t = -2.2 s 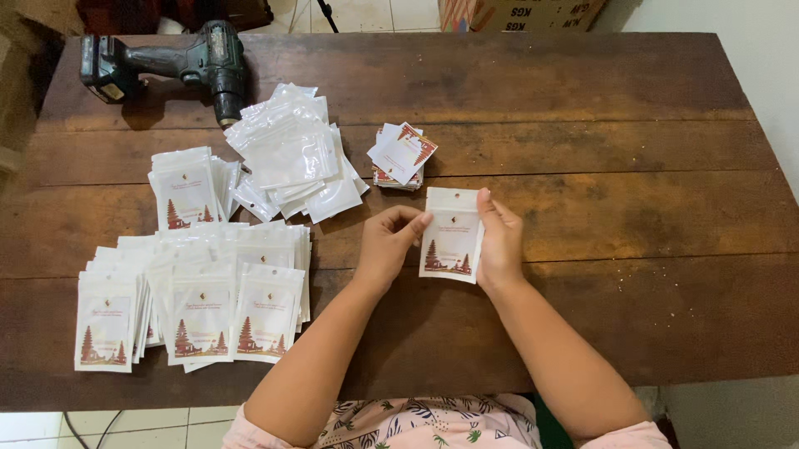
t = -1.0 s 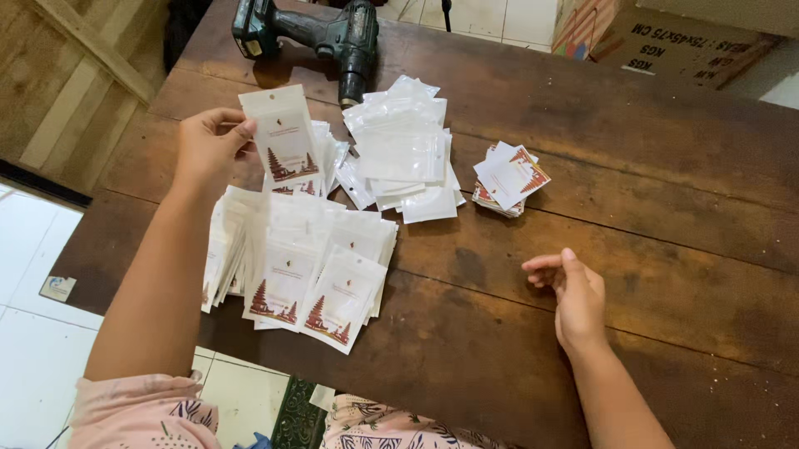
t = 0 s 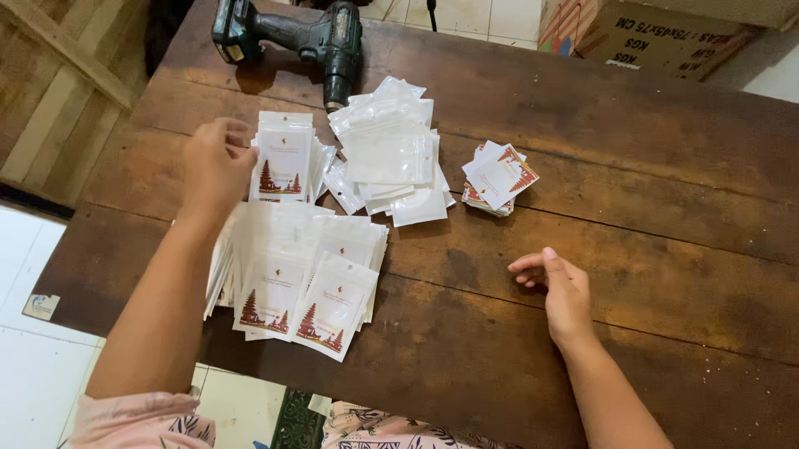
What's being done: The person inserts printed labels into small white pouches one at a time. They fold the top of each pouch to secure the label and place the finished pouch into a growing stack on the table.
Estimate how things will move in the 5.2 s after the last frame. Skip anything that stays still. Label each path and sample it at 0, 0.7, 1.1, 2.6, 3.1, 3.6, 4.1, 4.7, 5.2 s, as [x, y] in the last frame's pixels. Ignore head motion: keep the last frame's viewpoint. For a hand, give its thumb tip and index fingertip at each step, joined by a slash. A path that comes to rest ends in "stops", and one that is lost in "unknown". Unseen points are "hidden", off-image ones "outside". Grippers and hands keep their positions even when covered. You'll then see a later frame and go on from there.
small white zip pouch: [391, 158] [388, 162] [389, 161] [525, 265] [504, 282] [515, 297] stops
left hand: [256, 152]/[244, 132] [393, 175]/[399, 133] [391, 146]/[387, 131] [509, 242]/[508, 243] [509, 214]/[541, 246] [527, 239]/[544, 266] [528, 238]/[547, 260] [507, 240]/[542, 253] [518, 249]/[542, 252]
right hand: [550, 249]/[516, 267] [523, 260]/[502, 274] [522, 260]/[502, 276] [557, 253]/[553, 253] [528, 269]/[528, 271] [535, 267]/[545, 264] [546, 261]/[546, 270] [541, 270]/[538, 275] [534, 276]/[535, 277]

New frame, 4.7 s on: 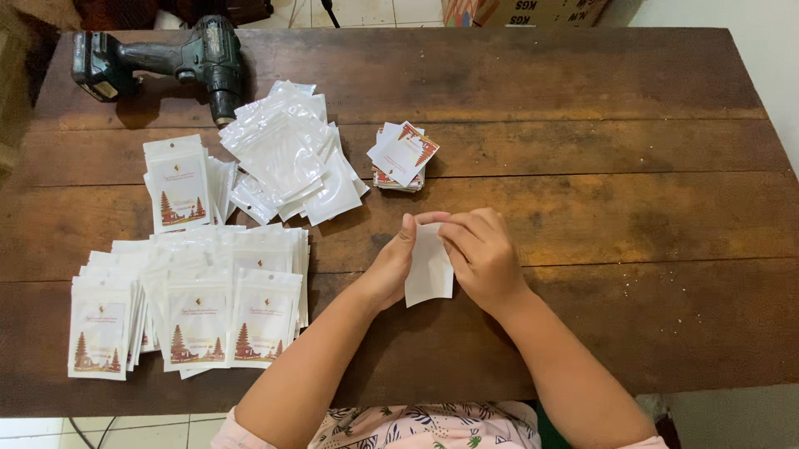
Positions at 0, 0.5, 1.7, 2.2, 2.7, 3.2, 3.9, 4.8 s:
printed temple label card: [408, 152] [408, 152] [408, 152] [404, 152] [396, 163] [420, 170] [461, 183] [449, 209]
left hand: [408, 211]/[450, 216] [417, 217]/[449, 215] [396, 206]/[437, 208] [393, 202]/[441, 211] [392, 199]/[438, 210] [397, 204]/[443, 216] [403, 206]/[449, 220] [408, 207]/[452, 227]
right hand: [440, 231]/[439, 236] [439, 238]/[438, 239] [419, 245]/[428, 249] [421, 158]/[415, 146] [410, 155]/[389, 144] [435, 162]/[433, 152] [465, 189]/[479, 163] [451, 214]/[454, 186]

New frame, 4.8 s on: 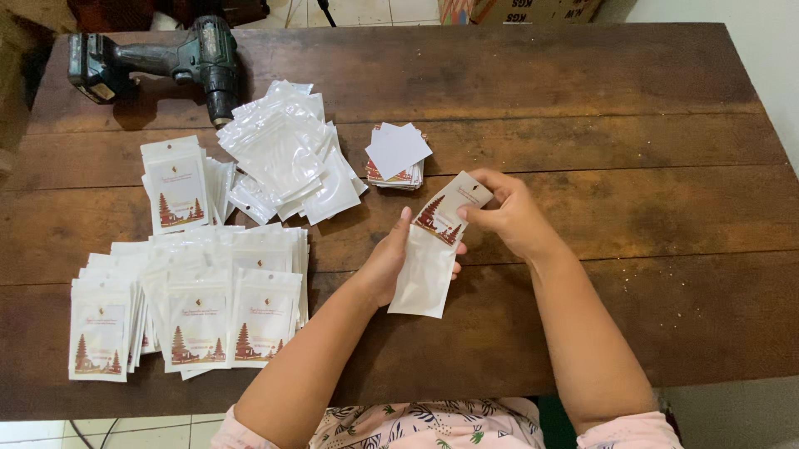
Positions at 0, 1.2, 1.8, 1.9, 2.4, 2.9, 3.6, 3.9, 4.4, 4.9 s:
small white zip pouch: [424, 271] [428, 280] [426, 283] [426, 283] [425, 287] [429, 273] stops
printed temple label card: [452, 208] [457, 233] [457, 239] [457, 241] [456, 239] [437, 216] [429, 216] [429, 214] [437, 221] [431, 242]
left hand: [411, 206]/[455, 226] [425, 219]/[462, 235] [427, 220]/[465, 237] [427, 220]/[466, 237] [426, 218]/[463, 233] [403, 205]/[456, 224] [398, 198]/[460, 222] [393, 201]/[462, 226] stops
right hand: [454, 213]/[456, 185] [453, 243]/[449, 221] [456, 243]/[457, 231] [454, 245]/[457, 233] [448, 246]/[451, 235] [432, 241]/[421, 204] [430, 240]/[422, 187] [463, 175]/[436, 163] [463, 172]/[424, 183] [452, 184]/[416, 204]

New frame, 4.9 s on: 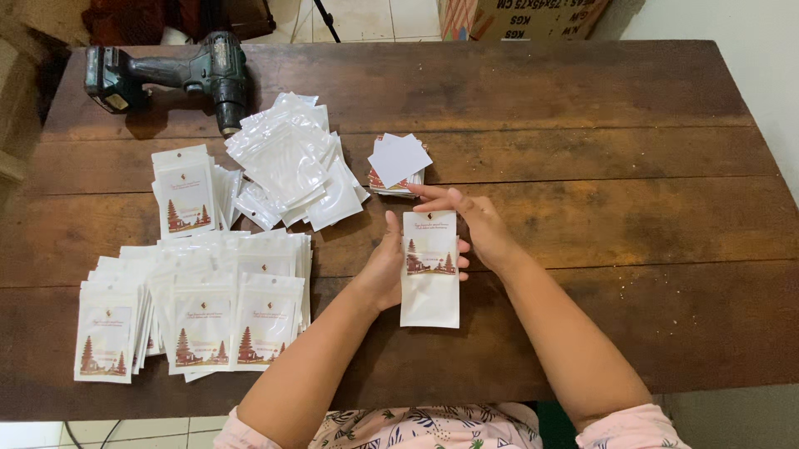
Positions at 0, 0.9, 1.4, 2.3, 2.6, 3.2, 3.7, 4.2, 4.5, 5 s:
printed temple label card: [431, 244] [428, 264] [428, 271] [424, 284] [425, 289] [426, 287] [431, 287] [433, 284] [440, 277] [439, 276]
left hand: [389, 207]/[462, 232] [382, 207]/[446, 211] [380, 204]/[441, 208] [379, 205]/[440, 212] [381, 205]/[441, 212] [375, 200]/[437, 202] [383, 205]/[434, 197] [385, 207]/[433, 202] [412, 214]/[412, 211] [418, 219]/[424, 243]
right hand: [451, 189]/[417, 208] [446, 194]/[421, 225] [443, 203]/[422, 229] [425, 225]/[422, 247] [423, 230]/[426, 256] [464, 205]/[455, 193] [416, 252]/[438, 236] [447, 227]/[431, 236] [457, 223]/[438, 238] [456, 222]/[442, 239]

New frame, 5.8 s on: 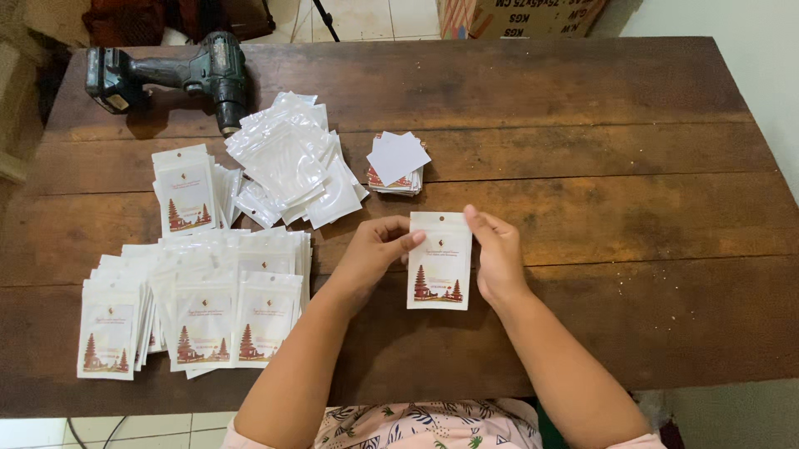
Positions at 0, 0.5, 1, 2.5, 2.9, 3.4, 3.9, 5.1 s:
small white zip pouch: [439, 261] [253, 183] [170, 174] [193, 199] stops
printed temple label card: [439, 271] [259, 194] [177, 183] [195, 206] stops
small white zip pouch: [286, 165] [286, 165] [286, 165] [284, 160] [285, 157] [340, 202] [437, 265] [432, 281]
left hand: [429, 234]/[427, 234] [214, 168]/[213, 179] [140, 158]/[142, 160] [264, 154]/[257, 133] [266, 145]/[265, 136] [310, 153]/[316, 153] [428, 219]/[427, 217] [394, 202]/[450, 210]
right hand: [464, 204]/[457, 223] [462, 215]/[442, 233] [451, 220]/[434, 241] [296, 174]/[301, 138] [306, 168]/[305, 138] [353, 212]/[358, 207] [435, 227]/[434, 212] [430, 246]/[436, 236]

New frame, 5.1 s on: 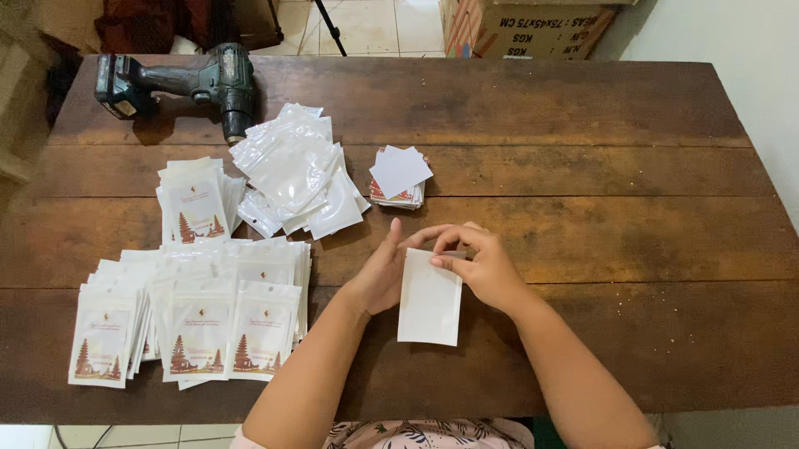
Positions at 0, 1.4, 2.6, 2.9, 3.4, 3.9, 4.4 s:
small white zip pouch: [431, 297] [424, 293] [429, 290] [445, 282] [431, 290] [421, 286] [419, 283]
left hand: [395, 217]/[451, 226] [412, 224]/[441, 225] [448, 315]/[460, 258] [448, 340]/[468, 269] [411, 222]/[459, 233] [400, 219]/[442, 234] [400, 220]/[443, 235]
right hand: [430, 262]/[436, 252] [425, 264]/[434, 263] [437, 267]/[441, 265] [446, 251]/[448, 252] [432, 263]/[434, 262] [409, 210]/[407, 206] [392, 195]/[390, 179]

